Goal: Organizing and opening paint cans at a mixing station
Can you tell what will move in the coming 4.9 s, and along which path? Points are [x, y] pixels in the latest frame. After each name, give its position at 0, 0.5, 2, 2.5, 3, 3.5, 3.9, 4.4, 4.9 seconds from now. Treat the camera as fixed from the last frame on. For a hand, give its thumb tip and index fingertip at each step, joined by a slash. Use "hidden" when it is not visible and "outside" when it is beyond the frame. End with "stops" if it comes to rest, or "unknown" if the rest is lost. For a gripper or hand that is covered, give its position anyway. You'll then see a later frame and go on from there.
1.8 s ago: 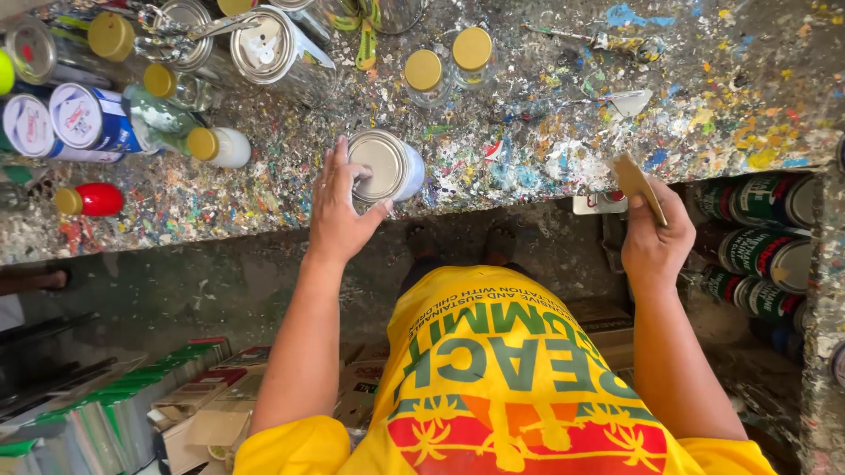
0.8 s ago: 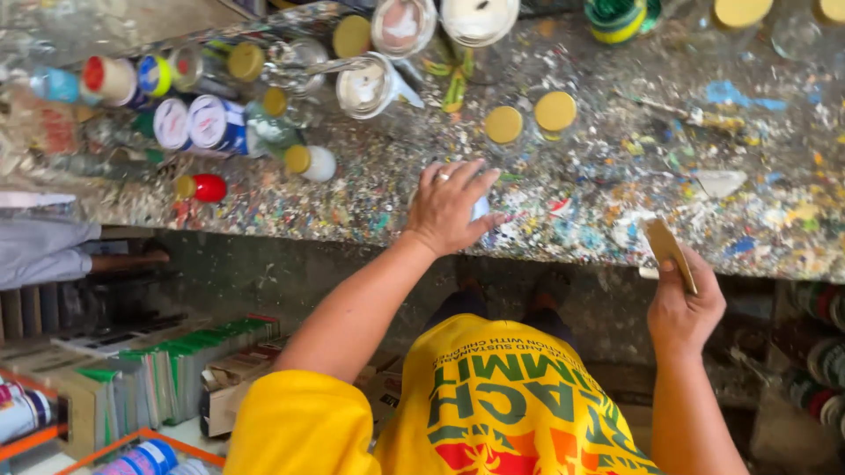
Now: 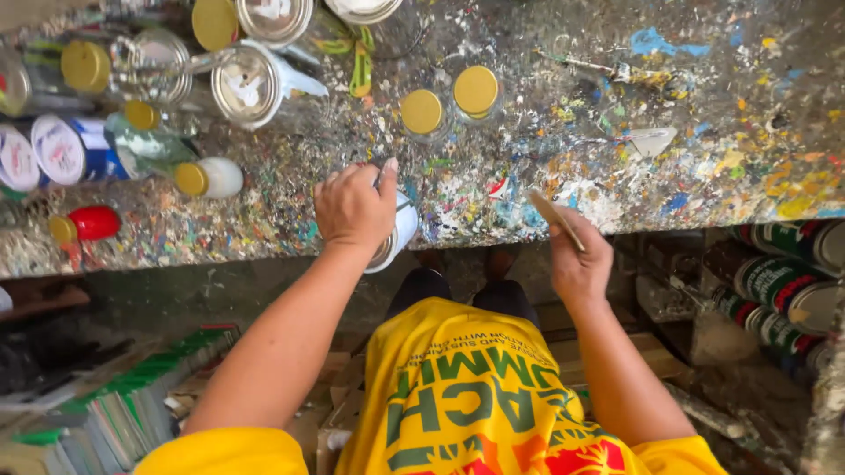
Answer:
white-labelled paint can: [392, 234] [391, 224] [391, 224] [377, 211] [292, 264] [370, 290] [495, 336] [707, 357] [740, 344]
small brown cardboard piece: [556, 219] [514, 203] [514, 194] stops
gold-lidded jar of white paint: [209, 178] [209, 178] [135, 214] [122, 221] stops
left hand: [396, 169]/[379, 185] [379, 159]/[363, 135] [148, 207]/[97, 210] [162, 249]/[107, 248] [286, 227]/[318, 219] [323, 251]/[399, 234] [456, 325]/[487, 289] [416, 228]/[400, 218] [401, 227]/[381, 222]
right hand: [553, 221]/[553, 209] [512, 206]/[528, 167] [448, 248]/[492, 230] [342, 249]/[369, 180] [289, 308]/[254, 248] [311, 377]/[413, 342] [453, 385]/[558, 387] [683, 359]/[756, 374] [725, 341]/[744, 356]

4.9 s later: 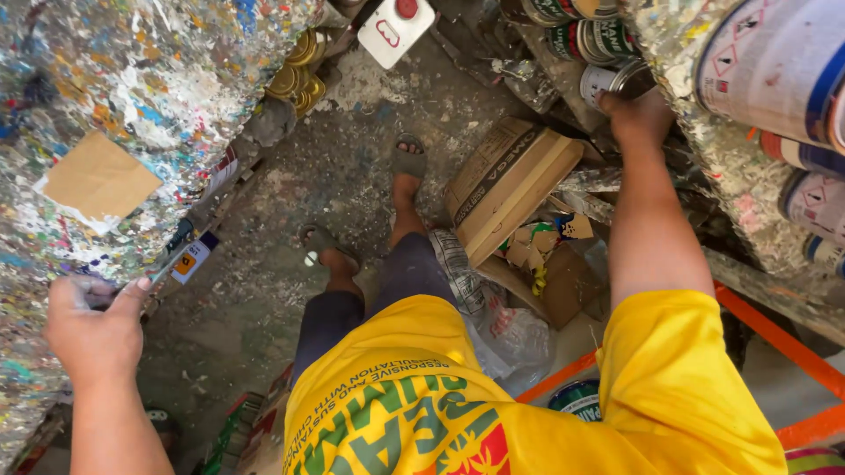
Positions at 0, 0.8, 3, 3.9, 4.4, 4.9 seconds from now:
green and blue paint can: hidden hidden [671, 89] [98, 379] outside outside
round embossed metal can lid: hidden hidden hidden [98, 383] outside outside
left hand: [142, 278]/[107, 296] [142, 282]/[111, 306] [158, 281]/[162, 282] [49, 350]/[56, 318] outside outside
right hand: [596, 93]/[627, 91] [670, 49]/[681, 48] outside [152, 411]/[70, 379] outside [124, 197]/[100, 146]

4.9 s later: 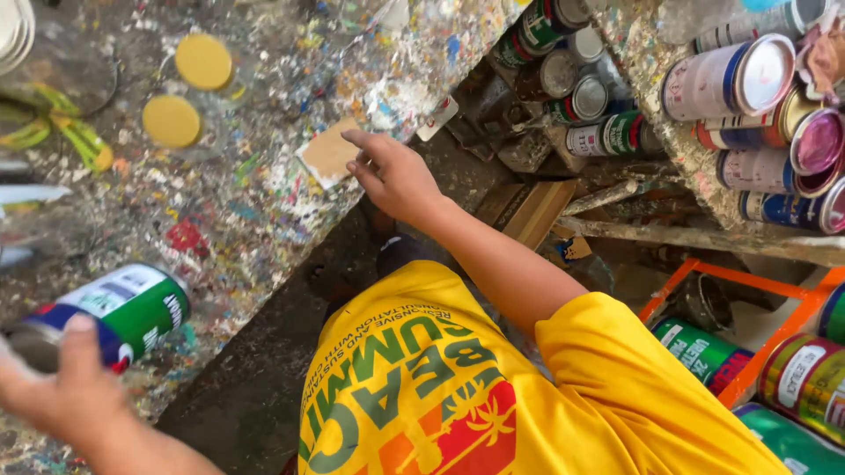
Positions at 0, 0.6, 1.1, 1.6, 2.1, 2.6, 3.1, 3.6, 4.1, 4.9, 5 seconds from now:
green and blue paint can: [106, 321] [116, 323] [128, 303] [131, 282] [144, 285] [154, 275] [162, 274] [170, 258] [161, 261] [122, 313] [121, 315]
round embossed metal can lid: [44, 346] [83, 346] [101, 323] [107, 303] [117, 311] [123, 301] [131, 299] [145, 280] [139, 284] [91, 334] [86, 338]
paint-stained screwdriver: hidden [313, 82] [384, 159] [294, 343] [235, 324] [196, 338] [180, 333] [241, 292] [212, 279] [215, 281] [206, 287]
left hand: [92, 320]/[0, 316] [141, 341]/[58, 303] [175, 331]/[47, 290] [178, 300]/[46, 277] [184, 324]/[85, 273] [187, 312]/[83, 267] [190, 310]/[85, 262] [201, 298]/[110, 243] [190, 300]/[107, 244] [151, 323]/[67, 295] [142, 329]/[60, 303]
right hand: [351, 166]/[342, 134] [294, 81]/[300, 77] [379, 140]/[383, 131] [317, 369]/[302, 332] [290, 353]/[258, 319] [253, 373]/[208, 328] [223, 366]/[190, 314] [280, 315]/[257, 282] [260, 307]/[225, 267] [262, 282]/[215, 278] [251, 290]/[205, 284]

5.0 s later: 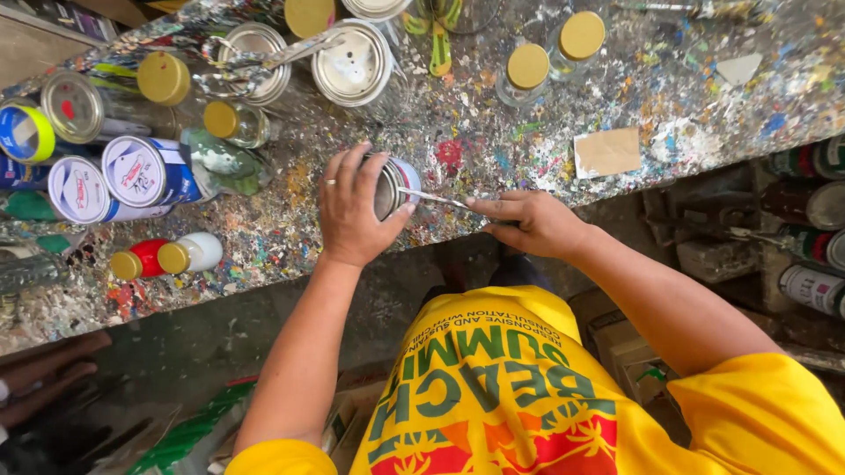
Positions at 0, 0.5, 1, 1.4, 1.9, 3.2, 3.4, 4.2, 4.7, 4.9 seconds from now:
green and blue paint can: [392, 187] [390, 185] [383, 184] [380, 180] [380, 180] [380, 180] [380, 180] [395, 175] [375, 178] [375, 178]
round embossed metal can lid: [379, 189] [378, 186] [356, 195] [300, 194] [253, 200] [264, 262] [316, 210] [375, 176] [367, 179] [367, 179]
paint-stained screwdriver: [462, 205] [456, 201] [457, 203] [466, 202] [481, 196] [759, 101] [750, 93] [752, 95] [803, 78] [831, 68]
left hand: [409, 206]/[385, 155] [404, 200]/[380, 155] [386, 219]/[350, 162] [261, 214]/[273, 154] [212, 215]/[226, 167] [206, 301]/[216, 231] [307, 210]/[279, 175] [410, 173]/[343, 139] [350, 168]/[291, 153] [253, 229]/[248, 185]
right hand: [487, 228]/[465, 202] [481, 226]/[463, 196] [482, 235]/[466, 203] [489, 240]/[479, 202] [491, 234]/[492, 196] [747, 121]/[730, 111] [749, 113]/[724, 107] [746, 111]/[723, 109] [795, 76]/[781, 62] outside/[823, 35]

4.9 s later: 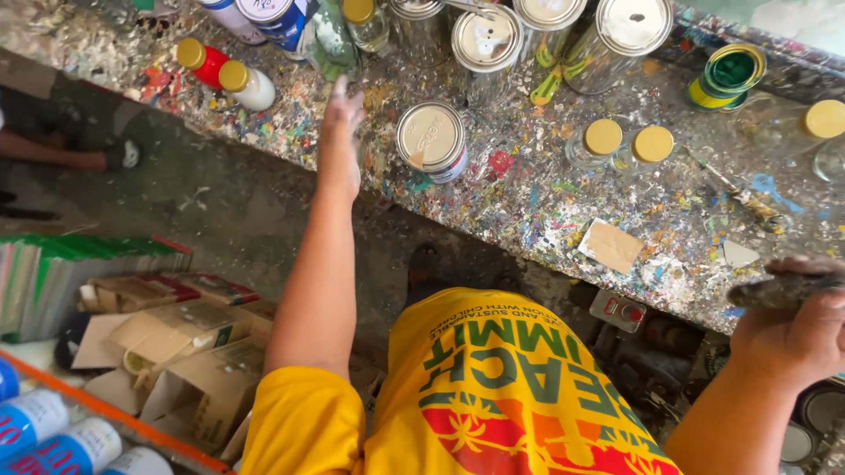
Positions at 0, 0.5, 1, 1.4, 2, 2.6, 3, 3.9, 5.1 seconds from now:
green and blue paint can: [433, 141] [433, 141] [435, 145] [461, 152] [429, 151] [424, 154] [425, 151] [430, 152] [443, 152]
round embossed metal can lid: [430, 136] [430, 136] [431, 141] [457, 150] [425, 146] [422, 150] [422, 147] [428, 147] [443, 146]
paint-stained screwdriver: [799, 290] [588, 223] [505, 105] [498, 112] [515, 99] [526, 99] [528, 94] [523, 90] [527, 98]
left hand: [328, 102]/[340, 77] [337, 113]/[357, 93] [432, 147]/[434, 124] [459, 151]/[459, 145] [427, 145]/[433, 124] [423, 147]/[428, 121] [425, 146]/[429, 122] [432, 145]/[430, 118] [449, 147]/[447, 133]
right hand: [820, 291]/[807, 266] [527, 224]/[542, 205] [437, 110]/[456, 80] [468, 115]/[481, 95] [481, 107]/[488, 92] [490, 107]/[497, 92] [489, 104]/[497, 88] [483, 105]/[490, 88] [492, 114]/[499, 90]

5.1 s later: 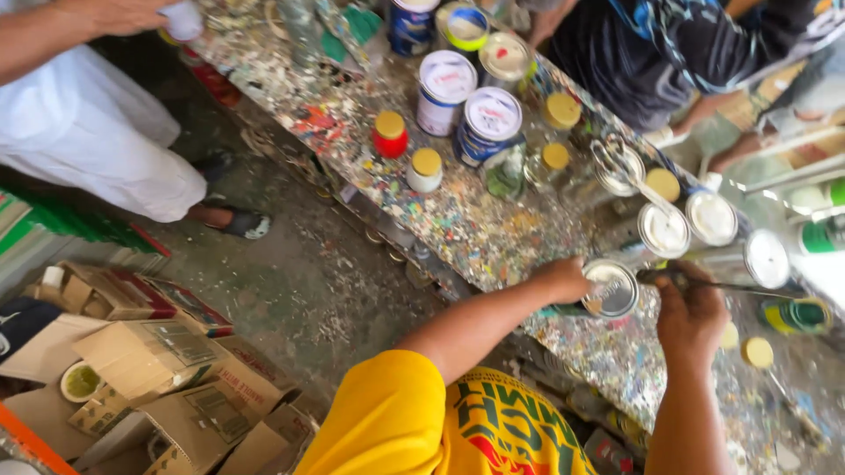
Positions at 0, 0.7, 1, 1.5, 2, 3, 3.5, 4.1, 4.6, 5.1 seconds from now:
paint-stained screwdriver: [706, 284] [694, 327] [689, 356] [614, 464] outside hidden hidden [749, 401] [749, 407] [763, 414]
gold-lidded clear glass jar: [549, 162] [549, 162] [549, 162] [549, 162] [522, 161] [464, 197] [456, 179] stops
left hand: [602, 287]/[582, 266] [594, 287]/[577, 271] [590, 289]/[574, 270] [556, 220]/[541, 191] [528, 173]/[529, 138] [472, 229]/[471, 192] [357, 417]/[349, 409] [426, 413]/[399, 402] [415, 447]/[390, 437] [462, 345]/[444, 320]
right hand: [663, 280]/[675, 264] [642, 313]/[663, 303] [639, 340]/[659, 328] [578, 455]/[594, 447] outside unknown

